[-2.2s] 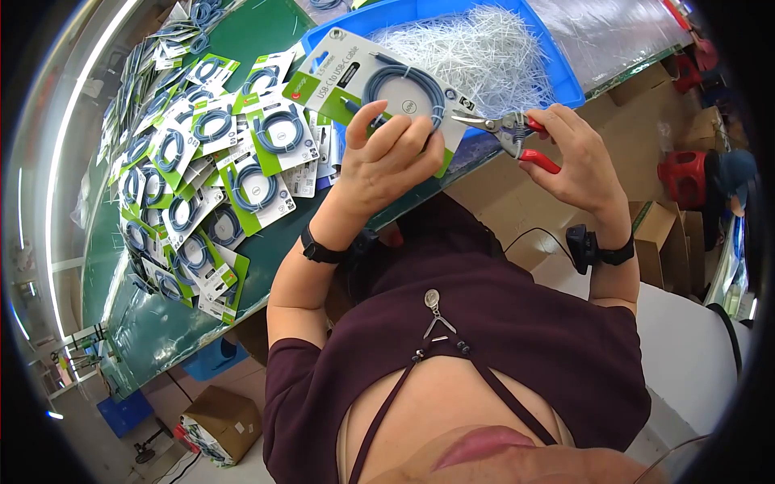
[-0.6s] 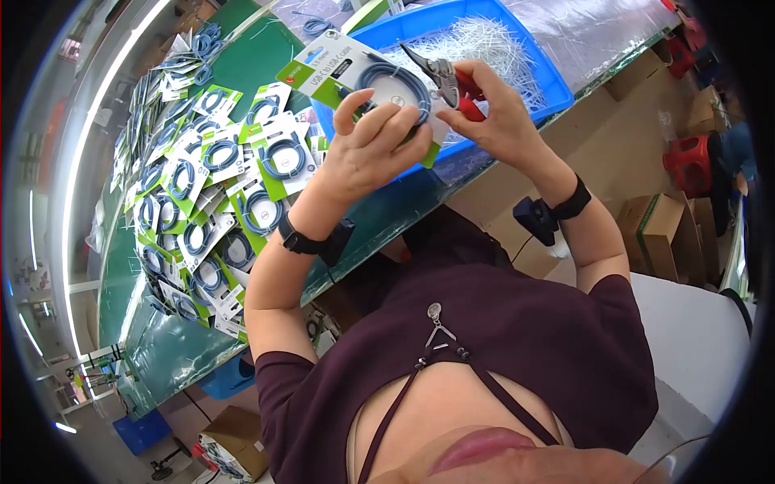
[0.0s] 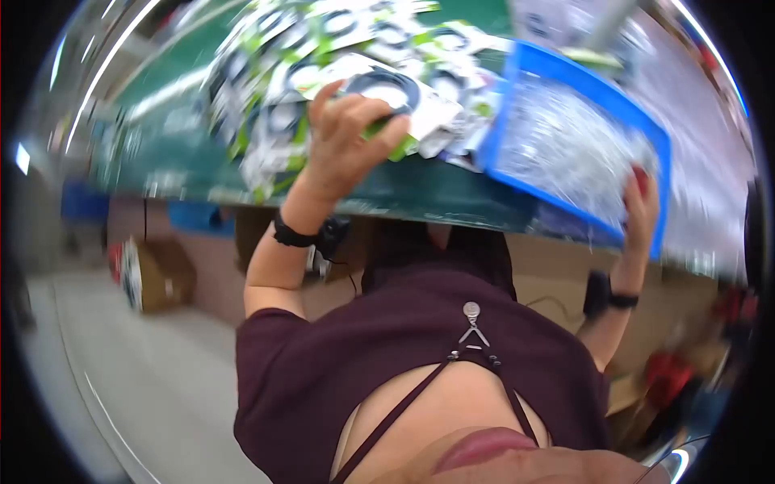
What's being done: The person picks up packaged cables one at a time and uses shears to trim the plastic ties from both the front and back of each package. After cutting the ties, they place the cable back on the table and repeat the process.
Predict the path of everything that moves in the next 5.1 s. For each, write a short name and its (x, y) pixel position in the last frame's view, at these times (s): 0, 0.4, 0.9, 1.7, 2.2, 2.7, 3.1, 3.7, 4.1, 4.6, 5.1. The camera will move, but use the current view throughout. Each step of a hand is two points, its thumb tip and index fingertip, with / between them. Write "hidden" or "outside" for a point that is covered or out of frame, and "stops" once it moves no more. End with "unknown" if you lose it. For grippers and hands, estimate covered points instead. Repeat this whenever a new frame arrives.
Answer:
red-handled shears: (639, 179) (624, 152) (609, 181) (585, 171) (586, 180) (592, 188) (593, 184) (579, 212) (577, 208) (574, 210) (606, 224)
blue cable on green-and-white card: (381, 99) (233, 242) hidden hidden hidden hidden hidden hidden hidden hidden hidden
blue cable on green-and-white card: (445, 87) (445, 87) (445, 87) (494, 81) (540, 118) (549, 127) (559, 141) (548, 127) (553, 132) (558, 143) (559, 147)
left hand: (383, 124)/(404, 121) (233, 247)/(218, 236) (444, 106)/(440, 66) (487, 53)/(538, 58) (547, 91)/(585, 106) (560, 108)/(589, 121) (574, 125)/(592, 132) (563, 111)/(582, 117) (565, 112)/(592, 121) (568, 121)/(598, 140) (577, 135)/(578, 125)
right hand: (629, 176)/(629, 165) (623, 154)/(609, 133) (595, 192)/(588, 165) (573, 198)/(601, 168) (577, 203)/(602, 182) (583, 210)/(604, 191) (582, 207)/(605, 186) (571, 233)/(595, 211) (569, 231)/(595, 208) (567, 233)/(590, 209) (587, 238)/(608, 218)

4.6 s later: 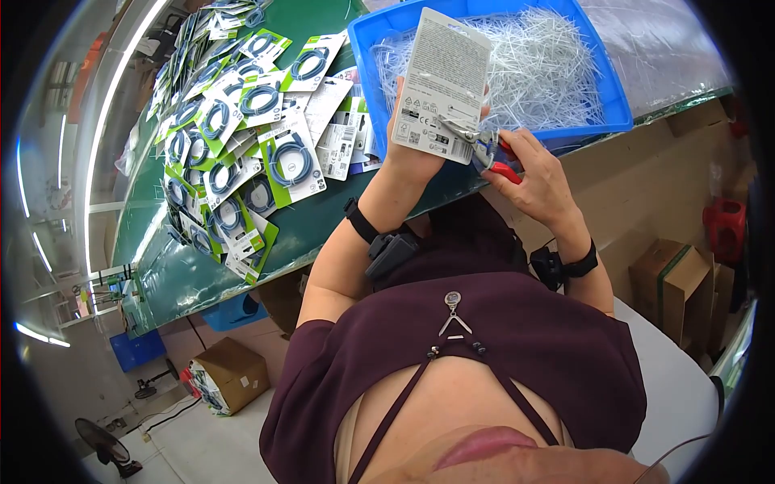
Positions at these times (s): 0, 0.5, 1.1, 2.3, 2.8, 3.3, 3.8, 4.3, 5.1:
red-handled shears: (483, 148) (526, 140) (515, 132) (506, 85) (501, 66) (474, 62) (464, 119) (440, 122) (488, 121)
blue cable on green-and-white card: (442, 87) (451, 88) (422, 72) (430, 77) (243, 144) hidden hidden hidden hidden
blue cable on green-and-white card: (289, 161) (289, 161) (289, 161) (289, 161) (289, 161) (289, 161) (287, 161) (334, 121) (419, 91)
left hand: (401, 75)/(456, 62) (426, 77)/(434, 61) (396, 73)/(396, 54) (438, 109)/(427, 82) (222, 167)/(216, 148) (237, 303)/(223, 305) (318, 162)/(274, 141) (281, 141)/(327, 95) (384, 100)/(407, 70)
right hand: (490, 175)/(501, 135) (512, 169)/(526, 130) (519, 159)/(536, 121) (482, 104)/(485, 86) (493, 83)/(508, 58) (457, 84)/(457, 49) (450, 148)/(445, 105) (450, 153)/(453, 101) (495, 146)/(504, 108)

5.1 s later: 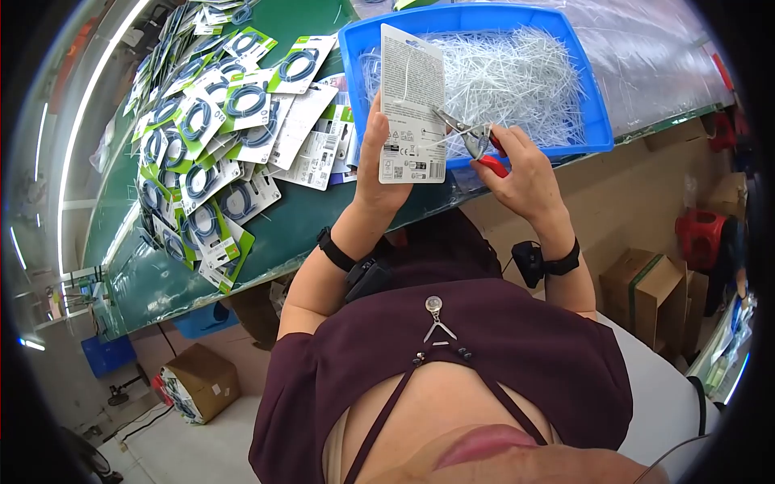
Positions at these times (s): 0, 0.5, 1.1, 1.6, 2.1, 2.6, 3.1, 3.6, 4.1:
red-handled shears: (476, 139) (468, 138) (476, 163) (470, 163) (528, 144) (484, 152) (482, 151) (466, 114) (513, 73)
blue cable on green-and-white card: (412, 106) (428, 112) (417, 106) (423, 114) (397, 92) (389, 87) (375, 89) (385, 101) (168, 275)
left hand: (380, 115)/(402, 84) (400, 124)/(416, 83) (380, 108)/(413, 80) (383, 102)/(432, 90) (387, 87)/(389, 77) (386, 98)/(383, 79) (393, 118)/(381, 90) (406, 136)/(397, 103) (165, 295)/(154, 288)
right hand: (481, 165)/(493, 128) (470, 168)/(482, 126) (484, 186)/(494, 147) (476, 188)/(484, 150) (505, 169)/(525, 136) (497, 174)/(506, 138) (484, 171)/(493, 139) (436, 134)/(442, 118) (500, 88)/(511, 65)

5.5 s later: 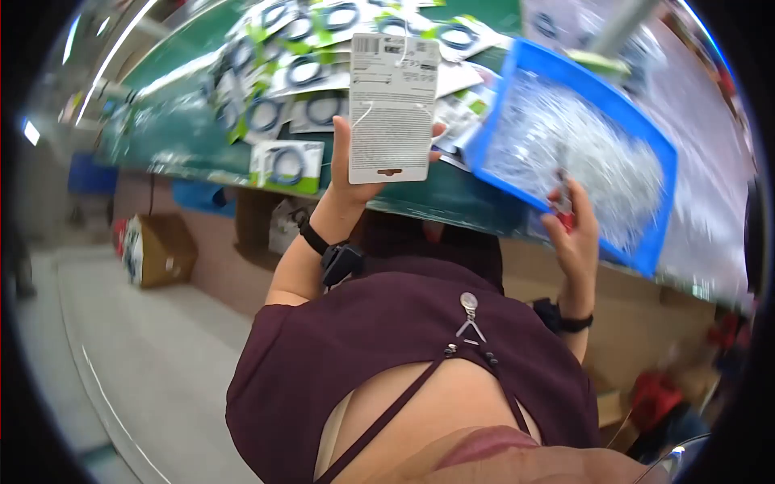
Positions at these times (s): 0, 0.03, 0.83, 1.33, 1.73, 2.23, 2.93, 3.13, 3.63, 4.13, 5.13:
red-handled shears: (563, 196) (561, 203) (580, 202) (597, 200) (593, 195) (580, 209) (576, 214) (621, 222) (605, 203) (590, 211) (614, 213)
blue cable on green-and-white card: (392, 108) (420, 108) (558, 157) (563, 170) (563, 180) (561, 173) (554, 177) (582, 214) (553, 169) (551, 148) (561, 174)
left hand: (331, 111)/(406, 93) (358, 104)/(440, 95) (524, 133)/(569, 157) (536, 151)/(573, 174) (533, 157)/(572, 181) (532, 155)/(569, 177) (555, 196)/(560, 167) (570, 262)/(579, 176) (535, 191)/(546, 183) (524, 188)/(534, 171) (517, 189)/(537, 170)
right hand: (542, 212)/(563, 173) (536, 214)/(562, 175) (571, 221)/(597, 201) (582, 217)/(610, 200) (582, 211)/(612, 194) (571, 226)/(601, 201) (561, 231)/(587, 208) (595, 232)/(605, 209) (586, 216)/(620, 199) (568, 233)/(602, 209) (594, 200)/(630, 189)

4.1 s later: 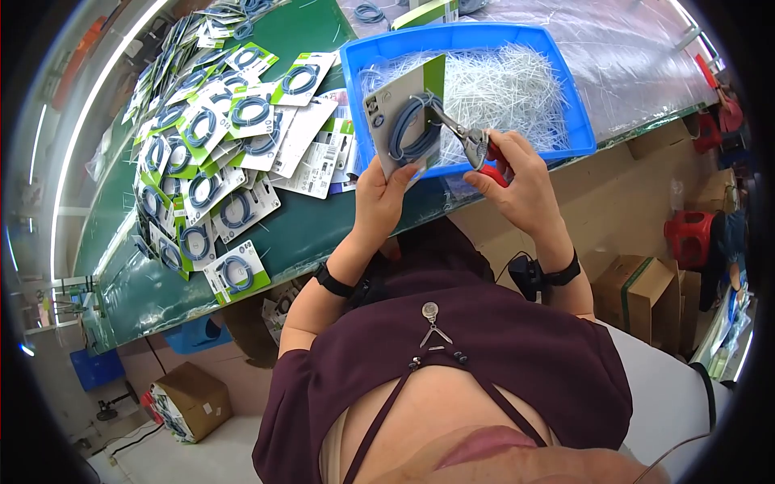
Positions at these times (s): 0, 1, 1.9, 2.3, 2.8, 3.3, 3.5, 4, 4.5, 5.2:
red-handled shears: (475, 145) (486, 132) (469, 69) (472, 87) (439, 119) (404, 168) (440, 154) (466, 147) (472, 148) (477, 155)
blue cable on green-and-white card: (408, 121) (428, 135) (255, 254) (247, 346) hidden hidden hidden hidden hidden hidden
blue cable on green-and-white card: (236, 273) (236, 273) (236, 273) (236, 273) (237, 292) (306, 175) (357, 152) (396, 140) (412, 145) (424, 149)
left hand: (409, 170)/(409, 150) (404, 176)/(406, 148) (248, 282)/(242, 264) (238, 347)/(217, 350) (246, 312)/(229, 301) (292, 212)/(284, 185) (349, 189)/(338, 158) (390, 172)/(381, 148) (403, 170)/(395, 149) (415, 163)/(410, 149)
right hand: (468, 179)/(486, 135) (464, 136)/(481, 101) (452, 85)/(462, 63) (450, 82)/(452, 61) (420, 128)/(417, 100) (413, 191)/(409, 144) (441, 182)/(446, 135) (458, 172)/(476, 131) (469, 169)/(487, 130) (475, 171)/(486, 140)

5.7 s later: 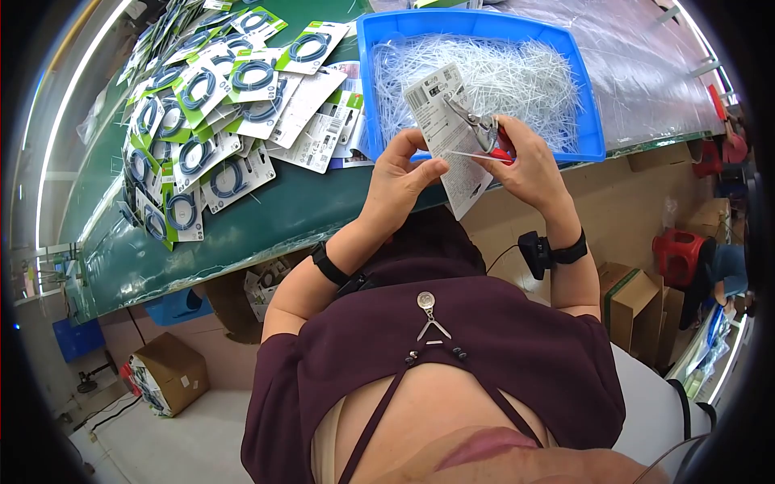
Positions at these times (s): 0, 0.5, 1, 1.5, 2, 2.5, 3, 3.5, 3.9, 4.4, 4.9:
red-handled shears: (486, 132) (499, 160) (490, 159) (495, 161) (589, 109) (535, 108) (516, 118) (533, 117) (519, 97) (470, 94) (521, 69)
blue cable on green-and-white card: (453, 138) (441, 130) (450, 137) (455, 131) (507, 112) (454, 93) (451, 80) (458, 91) (466, 109) (392, 126) (204, 321)
left hand: (444, 159)/(436, 139) (434, 139)/(428, 125) (445, 147)/(436, 129) (454, 144)/(443, 124) (461, 130)/(472, 78) (413, 137)/(415, 107) (409, 136)/(413, 104) (401, 138)/(417, 111) (407, 143)/(433, 120) (341, 167)/(359, 141) (221, 343)/(213, 334)
right hand: (477, 157)/(492, 123) (494, 183)/(507, 141) (486, 186)/(500, 141) (485, 184)/(501, 142) (549, 114)/(541, 90) (516, 128)/(545, 90) (500, 145)/(529, 104) (503, 138)/(520, 106) (498, 101)/(514, 73) (444, 101)/(455, 71) (494, 58)/(499, 39)

